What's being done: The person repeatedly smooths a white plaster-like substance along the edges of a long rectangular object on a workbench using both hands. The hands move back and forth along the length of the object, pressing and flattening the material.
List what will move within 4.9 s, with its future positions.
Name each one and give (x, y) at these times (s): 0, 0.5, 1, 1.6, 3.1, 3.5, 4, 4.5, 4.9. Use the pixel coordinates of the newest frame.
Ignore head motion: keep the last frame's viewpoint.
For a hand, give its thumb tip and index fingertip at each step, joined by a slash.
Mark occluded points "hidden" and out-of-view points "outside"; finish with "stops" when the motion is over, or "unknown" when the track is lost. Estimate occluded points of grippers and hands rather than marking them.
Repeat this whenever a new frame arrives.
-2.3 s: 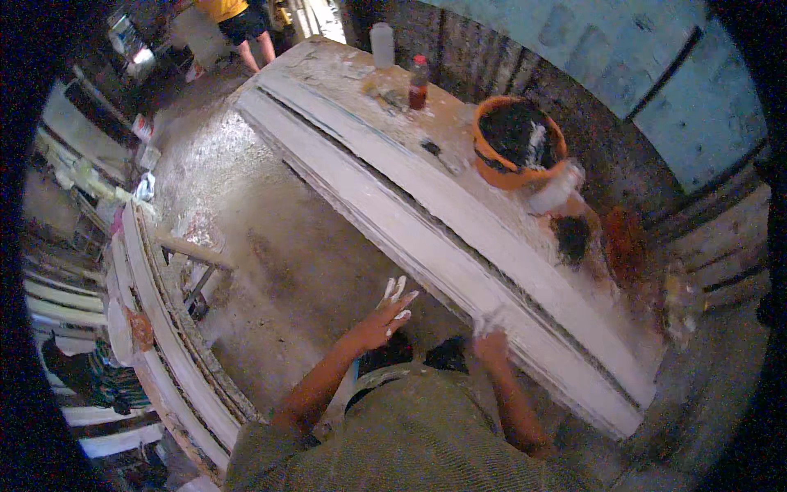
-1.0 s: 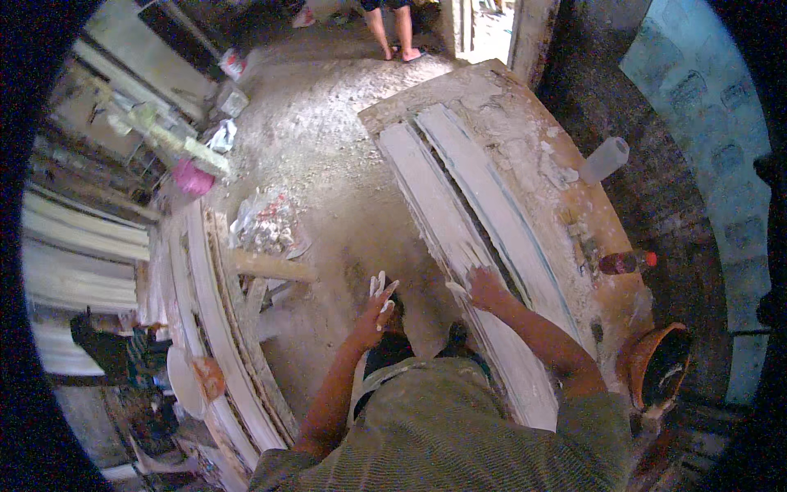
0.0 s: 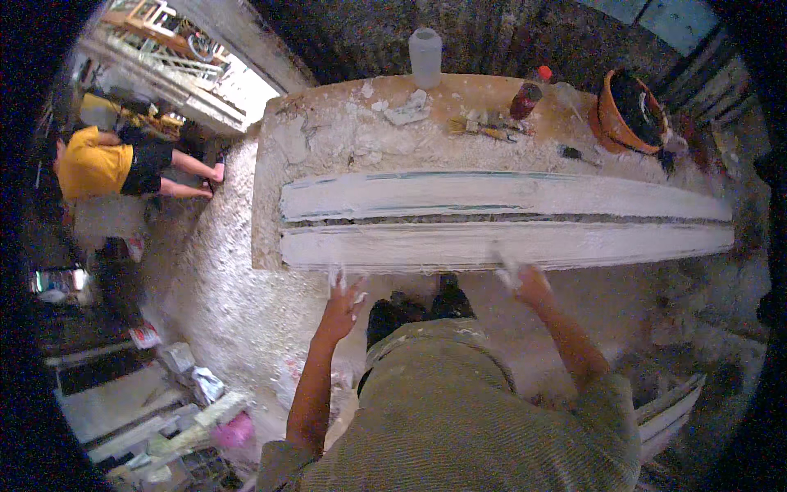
left hand: (362, 301)/(361, 278) (352, 278)/(372, 267) (364, 278)/(386, 266) (390, 279)/(414, 264) (333, 278)/(344, 254) (287, 261)/(286, 236) (299, 241)/(297, 219) (284, 225)/(265, 209) (289, 224)/(283, 211)
right hand: (498, 275)/(498, 250) (471, 277)/(479, 267) (444, 270)/(454, 263) (428, 281)/(443, 269) (356, 277)/(368, 273) (328, 254)/(345, 255) (508, 229)/(518, 228) (461, 219)/(462, 205) (300, 219)/(304, 204)

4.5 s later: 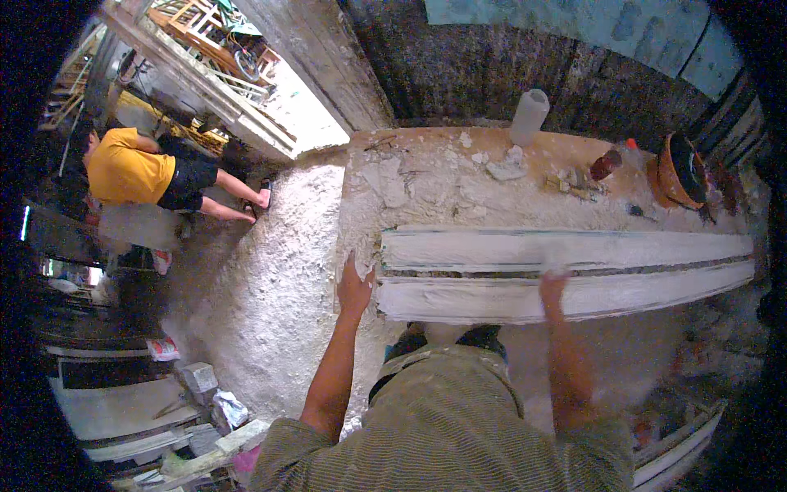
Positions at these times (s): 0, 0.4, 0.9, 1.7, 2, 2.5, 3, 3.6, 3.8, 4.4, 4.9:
left hand: (373, 270)/(351, 251) (374, 269)/(366, 254) (379, 268)/(378, 254) (382, 267)/(378, 251) (382, 264)/(376, 250) (381, 259)/(377, 248) (374, 264)/(368, 246) (394, 281)/(418, 266) (410, 281)/(436, 265) (555, 281)/(578, 266) (622, 267)/(636, 251)
right hand: (543, 271)/(547, 258) (390, 265)/(394, 249) (414, 276)/(416, 257) (411, 266)/(406, 248) (416, 265)/(410, 249) (420, 284)/(428, 271) (459, 284)/(473, 270) (462, 272)/(474, 280) (539, 263)/(545, 270) (633, 264)/(635, 266) (661, 257)/(662, 263)

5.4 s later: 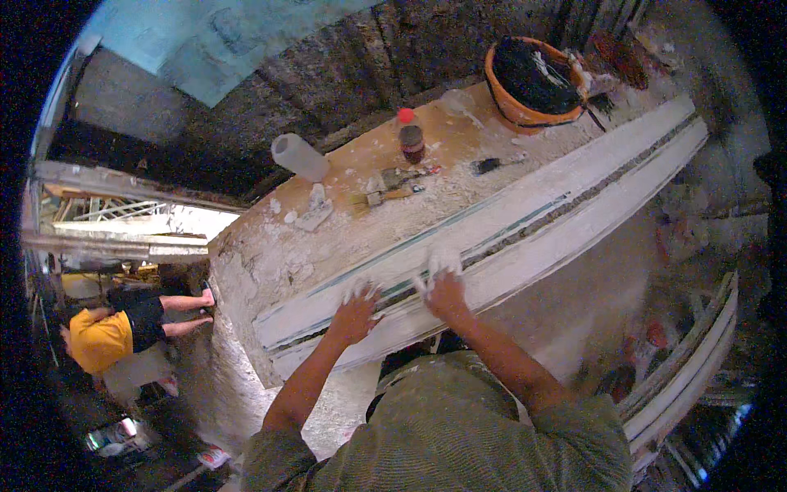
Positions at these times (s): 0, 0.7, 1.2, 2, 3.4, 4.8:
left hand: (380, 318)/(379, 288) (333, 350)/(312, 333) (307, 325)/(289, 309) (449, 274)/(457, 241) (411, 295)/(416, 270) (588, 196)/(590, 178)
right hand: (427, 279)/(444, 255) (410, 293)/(421, 283) (350, 297)/(361, 292) (501, 216)/(510, 214) (509, 232)/(509, 214) (587, 187)/(593, 180)

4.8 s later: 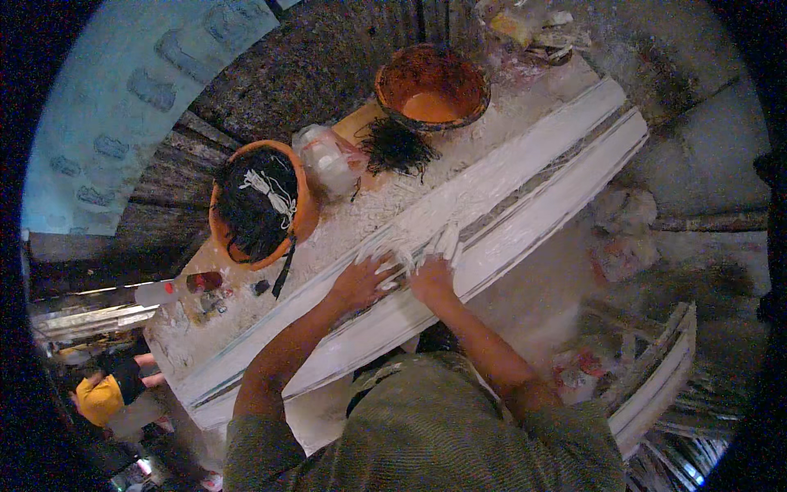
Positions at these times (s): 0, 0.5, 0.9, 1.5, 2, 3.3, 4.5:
left hand: (389, 293)/(399, 266) (422, 251)/(426, 223) (299, 338)/(286, 315) (260, 373)/(242, 362) (261, 375)/(242, 364) (261, 358)/(245, 345) (266, 361)/(258, 341)
right hand: (420, 261)/(436, 246) (481, 196)/(492, 190) (352, 318)/(357, 288) (334, 331)/(335, 313) (316, 344)/(312, 329) (312, 331)/(324, 307) (343, 298)/(352, 278)

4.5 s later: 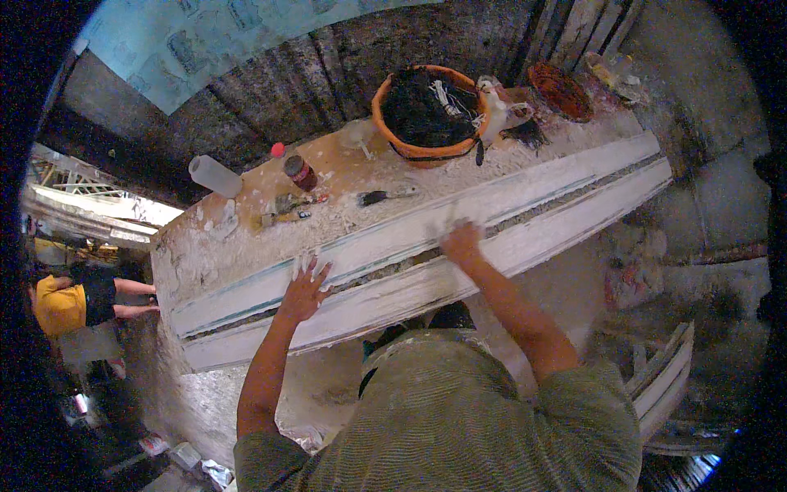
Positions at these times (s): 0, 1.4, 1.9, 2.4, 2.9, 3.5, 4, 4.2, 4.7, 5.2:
left hand: (330, 289)/(330, 263) (545, 213)/(552, 196) (582, 184)/(585, 169) (613, 176)/(614, 164) (549, 204)/(546, 183) (455, 270)/(442, 249) (383, 327)/(359, 315) (383, 332)/(360, 323) (380, 313)/(361, 297) (375, 313)/(357, 296)
right hand: (438, 240)/(448, 225) (566, 185)/(570, 187) (591, 178)/(597, 179) (620, 161)/(622, 162) (597, 184)/(599, 182) (471, 240)/(465, 216) (481, 234)/(469, 219) (500, 200)/(497, 187) (436, 206)/(440, 190) (451, 239)/(459, 231)

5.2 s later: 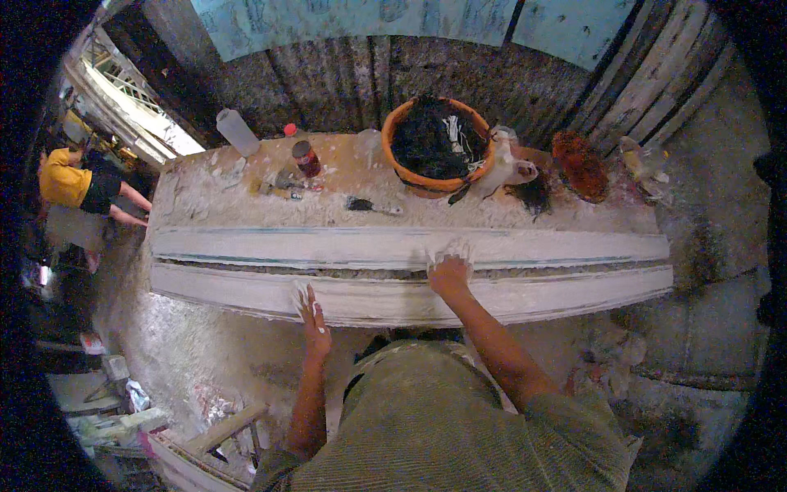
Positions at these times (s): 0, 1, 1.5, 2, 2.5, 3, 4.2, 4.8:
right hand: (422, 271)/(433, 266) (389, 287)/(402, 283) (406, 246)/(416, 250) (478, 265)/(485, 250) (454, 273)/(468, 271) (410, 284)/(430, 274) (447, 282)/(455, 262) (402, 281)/(412, 270)

